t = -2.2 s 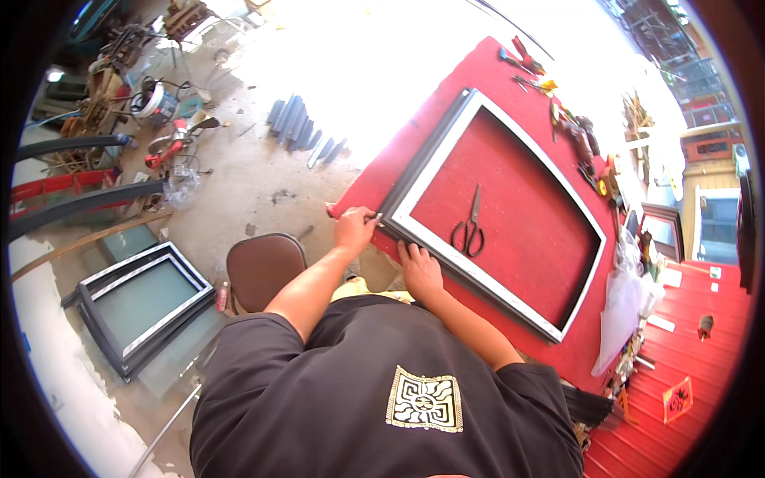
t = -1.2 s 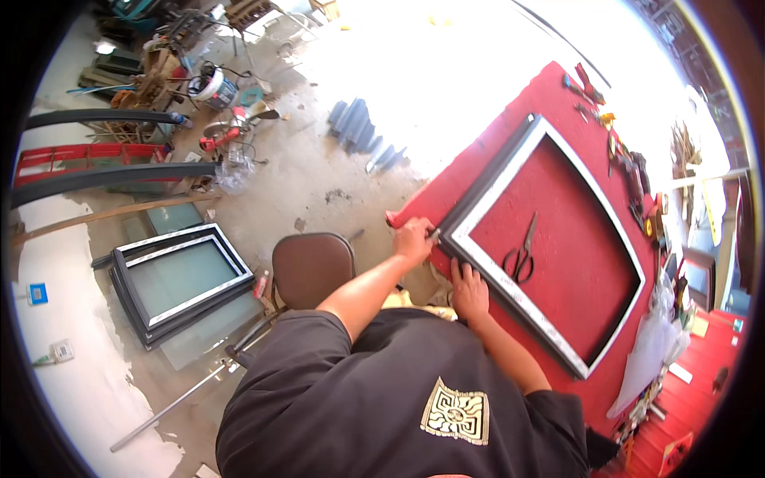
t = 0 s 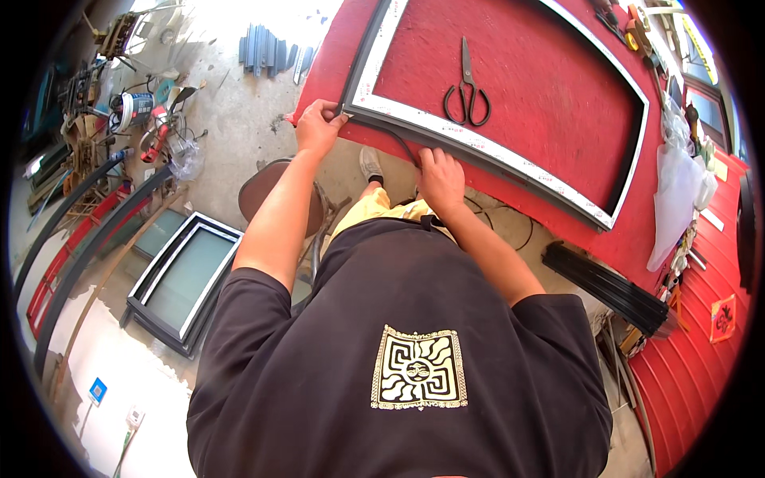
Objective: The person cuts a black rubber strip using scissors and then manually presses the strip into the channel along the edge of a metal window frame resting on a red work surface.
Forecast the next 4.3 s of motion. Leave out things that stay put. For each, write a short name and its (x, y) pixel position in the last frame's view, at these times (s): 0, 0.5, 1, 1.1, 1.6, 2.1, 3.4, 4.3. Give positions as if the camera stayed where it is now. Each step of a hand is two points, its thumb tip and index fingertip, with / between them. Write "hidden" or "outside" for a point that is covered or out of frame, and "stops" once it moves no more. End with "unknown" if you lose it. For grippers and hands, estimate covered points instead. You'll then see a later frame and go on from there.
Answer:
black rubber strip: (394, 136) (396, 144) (450, 168) (464, 167) (436, 156) (425, 157) (441, 154) (439, 145)
left hand: (345, 115)/(334, 107) (341, 114)/(329, 107) (335, 112)/(323, 105) (335, 113)/(323, 105) (342, 114)/(330, 105) (323, 98)/(310, 89) (372, 117)/(375, 125) (355, 112)/(359, 120)
right hand: (421, 165)/(425, 156) (415, 168)/(419, 161) (533, 224)/(545, 214) (550, 215)/(566, 202) (545, 193)/(557, 176) (527, 193)/(541, 171) (529, 182)/(533, 180) (533, 174)/(534, 178)

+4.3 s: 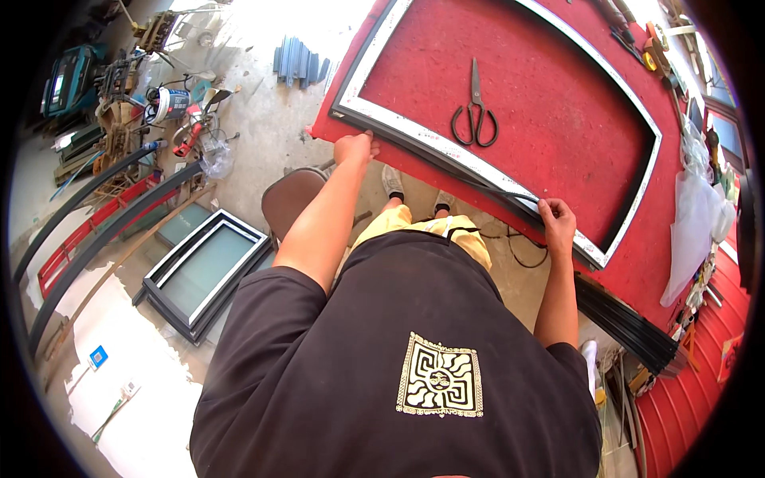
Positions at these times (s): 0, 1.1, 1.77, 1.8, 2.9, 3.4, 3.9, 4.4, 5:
black rubber strip: (447, 165) (452, 171) (455, 175) (454, 175) (455, 174) (456, 172) (459, 172) (460, 172) (464, 176)
left hand: (370, 129)/(373, 136) (383, 136)/(381, 141) (384, 139)/(382, 142) (385, 139)/(383, 143) (412, 153)/(406, 159) (417, 154)/(408, 161) (428, 158)/(421, 168) (423, 157)/(419, 166) (427, 159)/(424, 170)
right hand: (541, 199)/(543, 203) (544, 199)/(542, 204) (536, 203)/(538, 209) (537, 203)/(538, 208) (540, 201)/(541, 207) (539, 201)/(540, 206) (536, 203)/(539, 207) (536, 203)/(539, 208) (529, 212)/(535, 217)

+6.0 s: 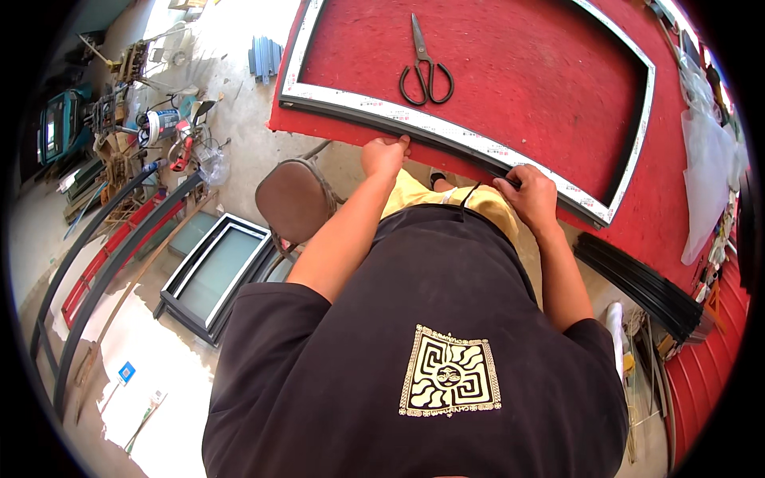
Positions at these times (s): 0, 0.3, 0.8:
left hand: (407, 132)/(404, 143) (390, 128)/(392, 140) (413, 136)/(411, 151)

